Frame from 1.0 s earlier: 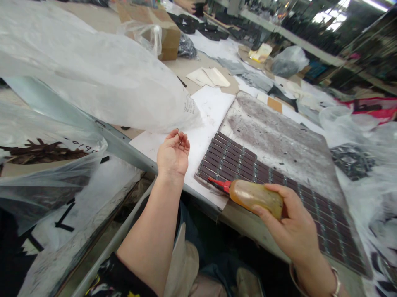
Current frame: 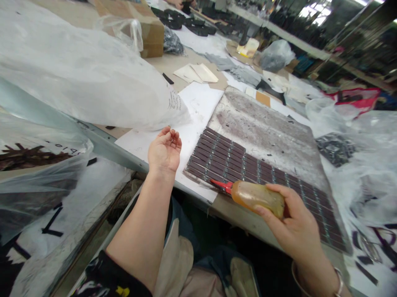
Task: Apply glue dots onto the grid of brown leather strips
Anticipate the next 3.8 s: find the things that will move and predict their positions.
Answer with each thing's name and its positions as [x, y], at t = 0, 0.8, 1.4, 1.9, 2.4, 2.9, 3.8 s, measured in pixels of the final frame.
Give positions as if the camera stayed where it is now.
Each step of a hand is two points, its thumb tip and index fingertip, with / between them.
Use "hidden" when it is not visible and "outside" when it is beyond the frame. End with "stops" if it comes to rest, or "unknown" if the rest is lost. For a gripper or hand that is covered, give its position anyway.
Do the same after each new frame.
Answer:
amber glue bottle with red nozzle: [254, 198] [268, 207] [279, 215] [284, 218] [280, 217] [292, 225] [309, 239]
left hand: [172, 136]/[167, 129] [176, 134]/[172, 129] [181, 135]/[176, 129] [187, 138]/[183, 130] [189, 138]/[186, 130] [193, 139]/[191, 131] [206, 141]/[205, 134]
right hand: [259, 205]/[268, 188] [275, 216]/[284, 199] [284, 223]/[294, 206] [290, 227]/[300, 210] [285, 225]/[296, 208] [297, 234]/[308, 217] [315, 249]/[328, 232]

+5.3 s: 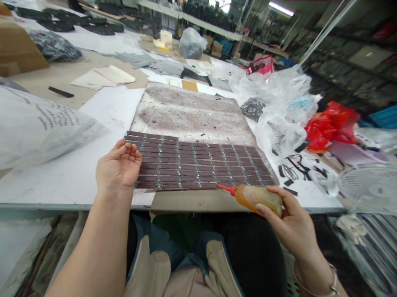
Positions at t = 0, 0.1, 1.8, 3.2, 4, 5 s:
amber glue bottle with red nozzle: [256, 199] [258, 199] [280, 203] [296, 203] [303, 203] [315, 206]
left hand: [128, 149]/[122, 142] [129, 149]/[123, 141] [137, 149]/[132, 141] [141, 150]/[137, 141] stops
right hand: [261, 206]/[268, 189] [263, 206]/[270, 189] [285, 208]/[293, 194] [298, 206]/[309, 196] [305, 205]/[318, 197] [314, 205]/[330, 200]

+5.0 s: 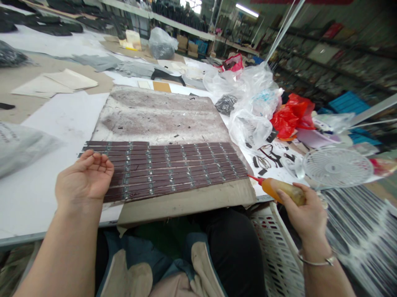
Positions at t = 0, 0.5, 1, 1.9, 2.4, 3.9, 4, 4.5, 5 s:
amber glue bottle with red nozzle: [280, 191] [233, 188] [171, 183] [96, 193] [102, 193] [135, 188] [138, 188] [155, 186] [169, 187]
left hand: [97, 162]/[89, 152] [71, 162]/[61, 156] outside outside outside outside outside outside [7, 176]/outside

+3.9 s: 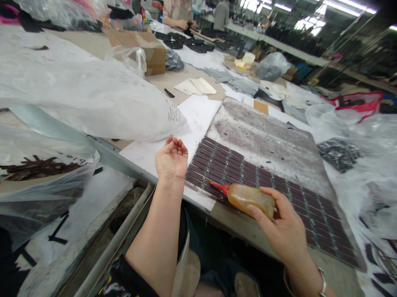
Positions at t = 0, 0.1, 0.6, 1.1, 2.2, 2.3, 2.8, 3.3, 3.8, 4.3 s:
amber glue bottle with red nozzle: [248, 200] [251, 201] [263, 208] [276, 218] [272, 217] [275, 219] [288, 226] [300, 234] [310, 241] [320, 249]
left hand: [175, 143]/[171, 138] [176, 144]/[171, 138] [180, 145]/[176, 138] [183, 145]/[179, 139] [185, 146]/[182, 139] [187, 146]/[183, 139] [190, 145]/[187, 140] [193, 146]/[191, 140] [198, 148]/[195, 141] [201, 149]/[199, 142]
right hand: [252, 205]/[261, 191] [254, 206]/[263, 191] [267, 216]/[277, 200] [281, 226]/[291, 210] [277, 225]/[287, 208] [280, 226]/[290, 211] [293, 233]/[304, 218] [305, 241]/[317, 226] [316, 250]/[328, 236] [328, 258]/[339, 243]

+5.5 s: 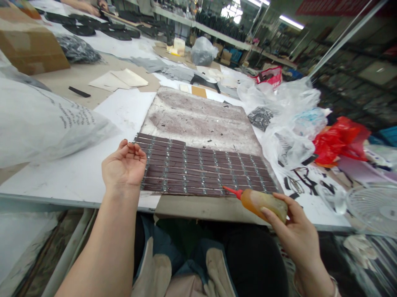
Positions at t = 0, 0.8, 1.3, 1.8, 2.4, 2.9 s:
amber glue bottle with red nozzle: [261, 204] [275, 208] [282, 210] [290, 210] [296, 211] [303, 213]
left hand: [129, 149]/[123, 142] [134, 149]/[127, 142] [138, 150]/[133, 142] [140, 150]/[134, 142] [140, 150]/[136, 143] [142, 151]/[138, 143]
right hand: [265, 209]/[274, 195] [279, 212]/[288, 201] [285, 212]/[296, 203] [291, 213]/[304, 205] [299, 213]/[311, 206] [305, 214]/[318, 207]

